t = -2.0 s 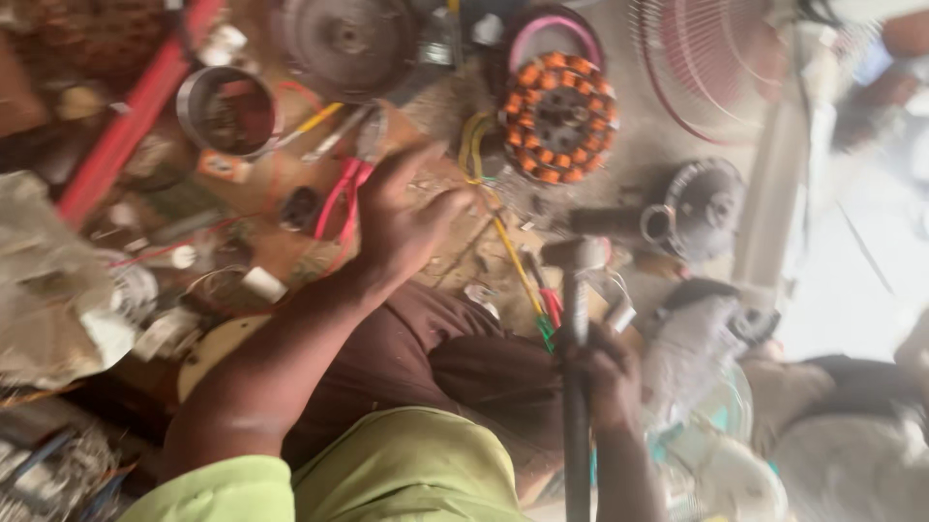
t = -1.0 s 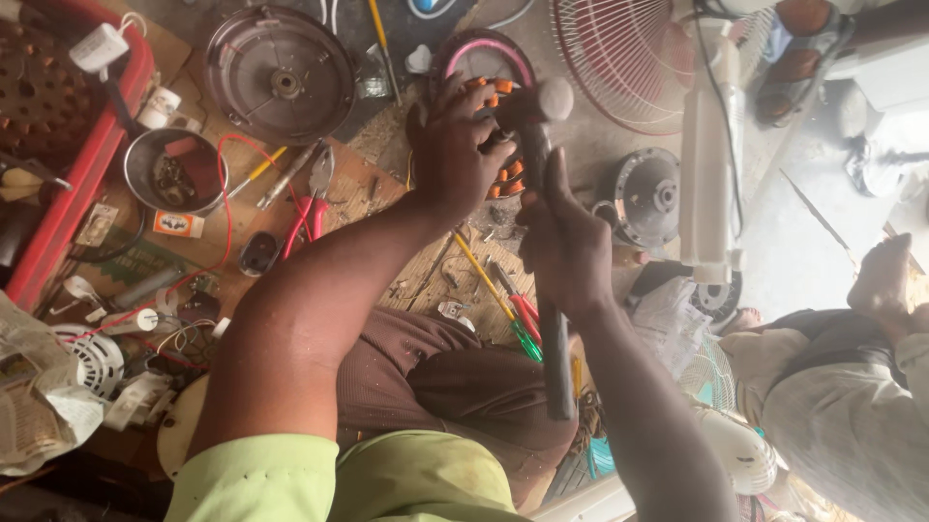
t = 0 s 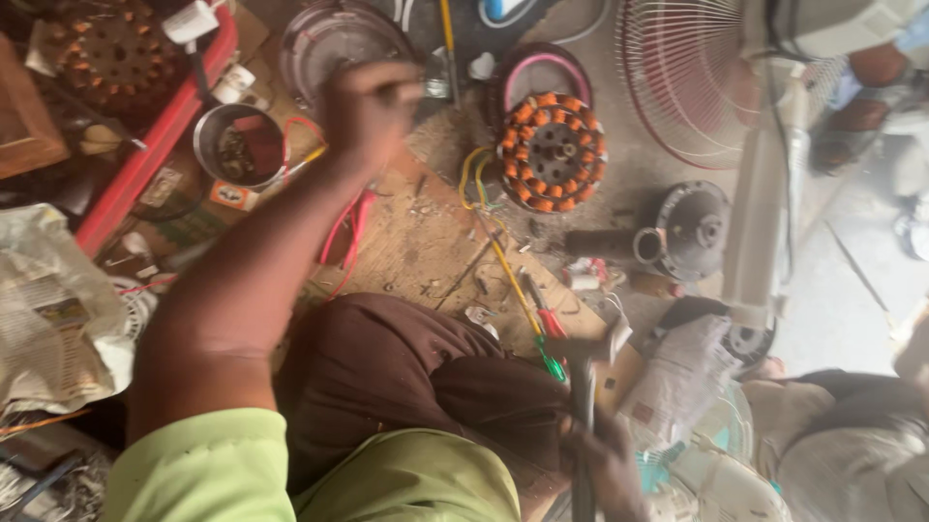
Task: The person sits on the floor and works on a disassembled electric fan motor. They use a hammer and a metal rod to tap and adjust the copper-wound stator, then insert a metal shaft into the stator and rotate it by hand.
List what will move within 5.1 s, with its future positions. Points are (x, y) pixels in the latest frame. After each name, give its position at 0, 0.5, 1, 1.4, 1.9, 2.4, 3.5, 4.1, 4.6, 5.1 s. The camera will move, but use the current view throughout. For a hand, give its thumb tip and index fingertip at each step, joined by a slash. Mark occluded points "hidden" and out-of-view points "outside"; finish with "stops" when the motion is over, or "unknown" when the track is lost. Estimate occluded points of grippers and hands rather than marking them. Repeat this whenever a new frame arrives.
hammer: (582, 413) (564, 423) (551, 418) (541, 406) (527, 424) (520, 425) (907, 318) (873, 320) outside outside
hollow metal rod with holes: (344, 166) (344, 167) (380, 217) (414, 216) (461, 213) (575, 96) (594, 129) stops
left hand: (420, 98)/(419, 86) (338, 180)/(332, 180) (368, 271)/(380, 270) (399, 268)/(415, 258) (454, 248)/(462, 211) (551, 117)/(547, 103) (566, 143)/(579, 121) (560, 147)/(568, 133) (563, 150)/(577, 127) (563, 154)/(575, 130)
right hand: (568, 412)/(566, 399) (543, 447)/(557, 383) (534, 445)/(547, 386) (525, 424)/(530, 380) (507, 440)/(509, 428) (500, 439)/(502, 430) (766, 266)/(773, 225) (793, 227)/(832, 238) (920, 319)/outside (926, 360)/outside

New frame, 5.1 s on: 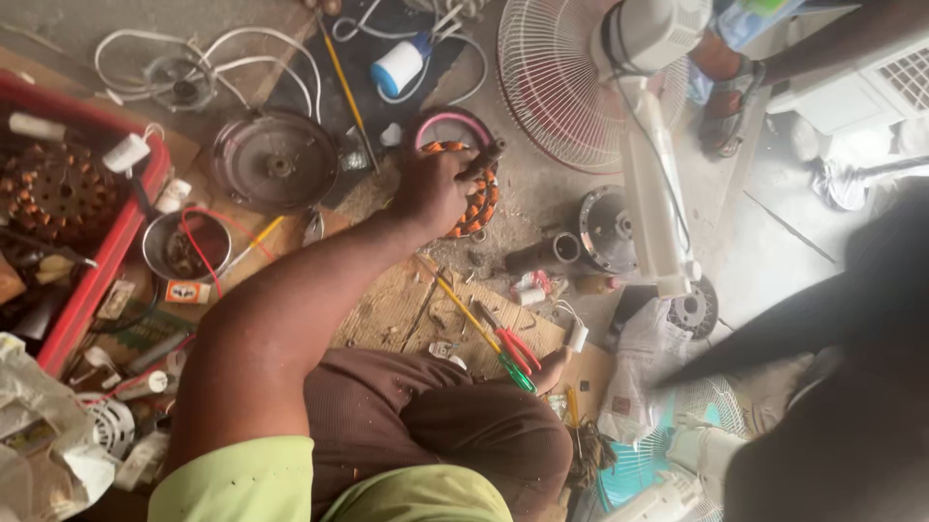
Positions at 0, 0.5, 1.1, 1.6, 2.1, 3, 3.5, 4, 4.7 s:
hammer: (827, 312) (803, 291) (852, 307) (634, 252) (713, 272) (773, 272) (805, 321) (785, 266) (751, 248)
right hand: (749, 269)/(762, 239) (732, 277)/(725, 257) (750, 288)/(762, 242) (644, 254)/(615, 243) (739, 279)/(697, 265) (717, 239)/(760, 194) (777, 290)/(790, 258) (713, 278)/(714, 248) (622, 219)/(650, 170)

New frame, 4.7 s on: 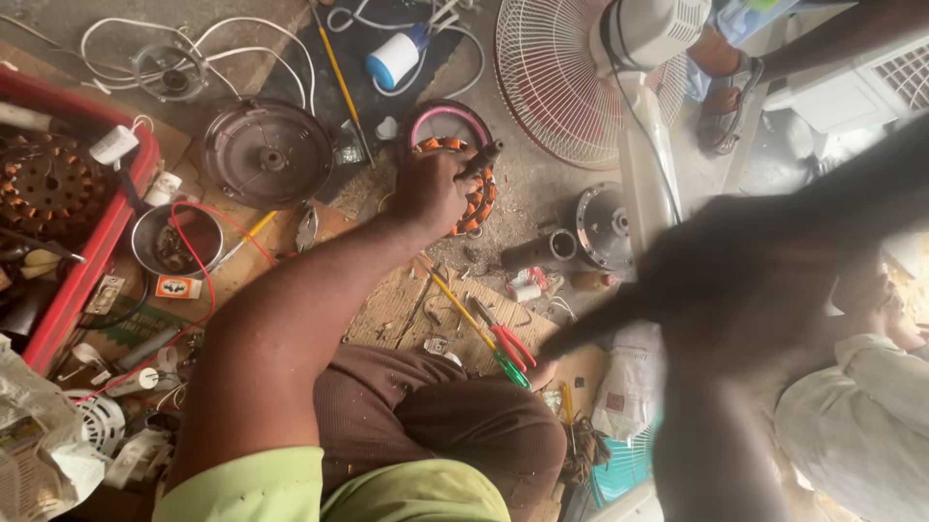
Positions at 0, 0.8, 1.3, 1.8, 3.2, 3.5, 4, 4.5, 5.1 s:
hammer: (755, 254) (475, 405) (461, 393) (475, 397) hidden (555, 420) stops
copper-wound stator with shaft and lead wires: (451, 186) (451, 186) (451, 186) (440, 177) (389, 317) (385, 313) (373, 312) (367, 318) (361, 318)
hollow metal rod with holes: (478, 162) (120, 275) hidden hidden (44, 284) stops
left hand: (473, 182)/(474, 169) (167, 282)/(152, 279) (420, 254)/(390, 136) (433, 239)/(423, 119) (331, 287)/(410, 286) (376, 307)/(387, 292) (405, 342)/(365, 268) (342, 327)/(360, 279) (354, 335)/(343, 305)
right hand: (624, 220)/(653, 170) (448, 393)/(442, 364) (466, 431)/(462, 386) (502, 422)/(492, 401) (444, 309)/(434, 274) (436, 318)/(424, 295) (427, 318)/(421, 294) (419, 308)/(405, 298) (380, 297)/(383, 302)

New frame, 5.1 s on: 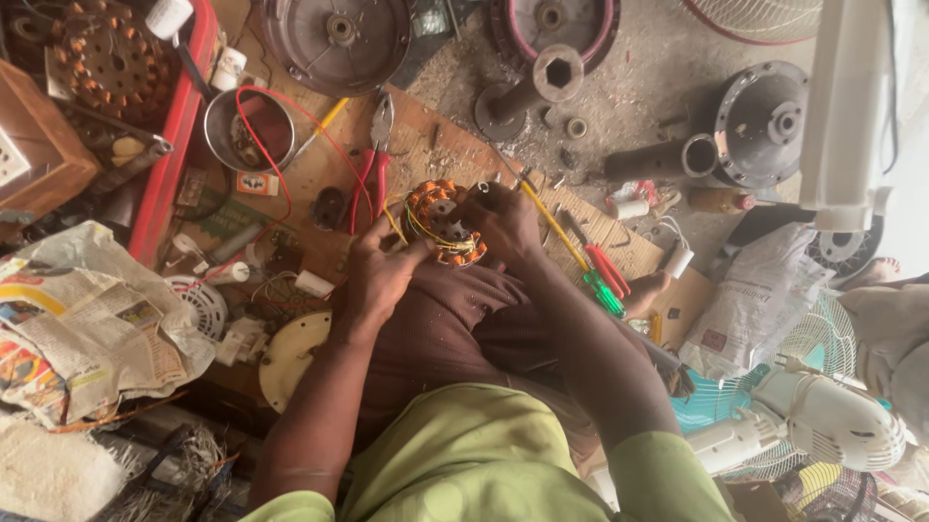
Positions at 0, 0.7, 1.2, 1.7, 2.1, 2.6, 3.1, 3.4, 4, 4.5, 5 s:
left hand: (435, 241)/(424, 207) (427, 227)/(426, 229) (408, 236)/(412, 212) (458, 240)/(461, 242) (453, 239)/(462, 241) (490, 218)/(494, 201) (488, 217)/(491, 204) (482, 214)/(488, 202) (466, 194)/(471, 182) (476, 204)/(486, 200) (479, 208)/(486, 209)
right hand: (463, 199)/(466, 204) (455, 254)/(453, 236) (447, 248)/(449, 243) (472, 225)/(463, 222) (495, 214)/(484, 207) (502, 210)/(494, 200) (502, 205)/(493, 196) (511, 205)/(506, 189) (523, 199)/(517, 190) (498, 210)/(493, 208) (501, 214)/(494, 215)

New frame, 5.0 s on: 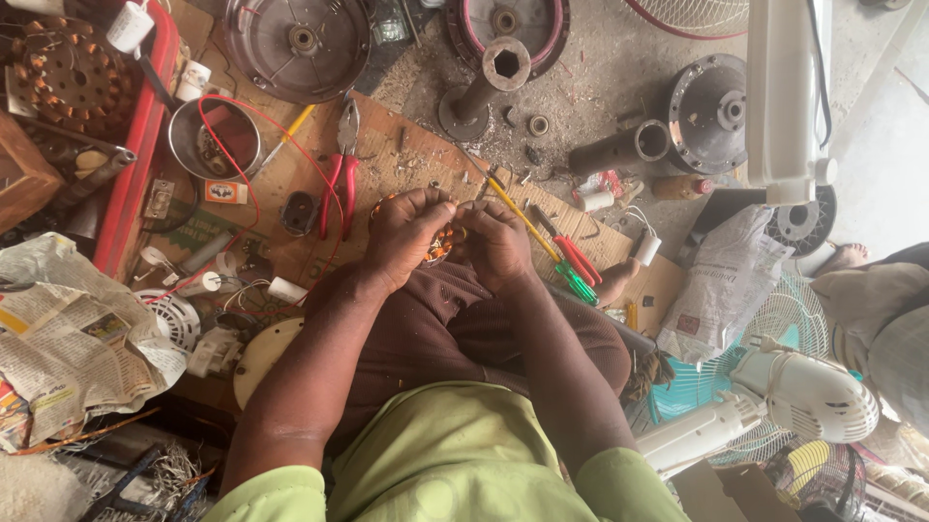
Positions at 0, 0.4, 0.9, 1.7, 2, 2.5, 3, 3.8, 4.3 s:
left hand: (447, 205)/(454, 207) (448, 221)/(460, 225) (459, 229)/(467, 232) (464, 227)/(467, 211) (458, 231)/(458, 224) (461, 237)/(462, 234) (468, 235)/(473, 233) (472, 249)/(479, 244) (452, 240)/(466, 228)
right hand: (469, 211)/(463, 212) (468, 228)/(456, 214) (473, 229)/(468, 221) (485, 255)/(478, 244) (484, 249)/(475, 231) (474, 246)/(470, 233) (481, 245)/(474, 238) (486, 255)/(479, 256) (477, 232)/(470, 235)

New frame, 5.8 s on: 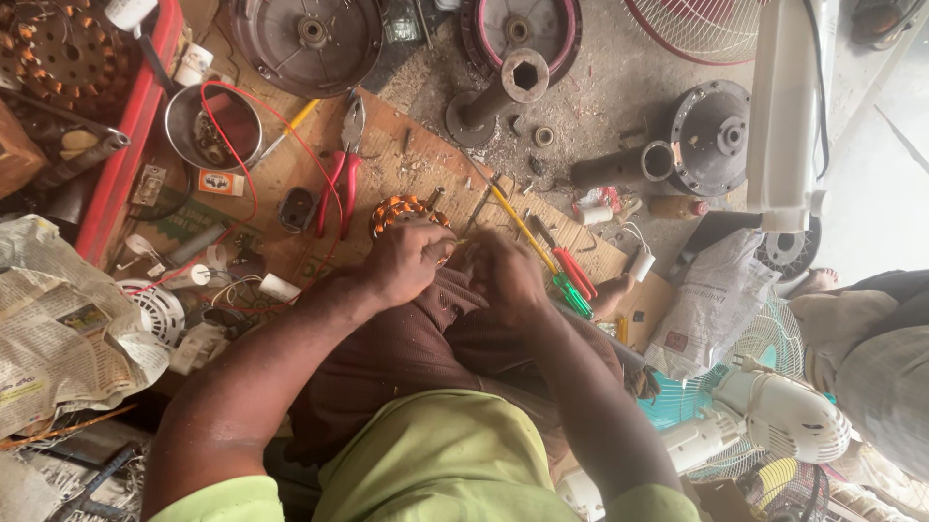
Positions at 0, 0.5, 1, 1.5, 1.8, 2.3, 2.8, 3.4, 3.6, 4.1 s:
copper-wound stator with shaft and lead wires: (409, 229) (418, 235) (419, 237) (415, 238) (423, 237) (433, 239) (435, 251) stops
left hand: (448, 246)/(451, 243) (444, 228)/(448, 222) (435, 205)/(429, 204) (420, 189)/(419, 192) (419, 189)/(422, 192) (446, 206)/(433, 210) (455, 226)/(452, 230) (394, 213)/(388, 199) (398, 215)/(391, 203) (411, 233)/(397, 219)
right hand: (483, 229)/(473, 241) (453, 215)/(454, 215) (466, 193)/(464, 193) (427, 225)/(429, 212) (455, 238)/(448, 231) (479, 235)/(475, 225) (470, 245)/(464, 238) (449, 266)/(455, 269) (450, 259)/(452, 261) (438, 251)/(445, 257)

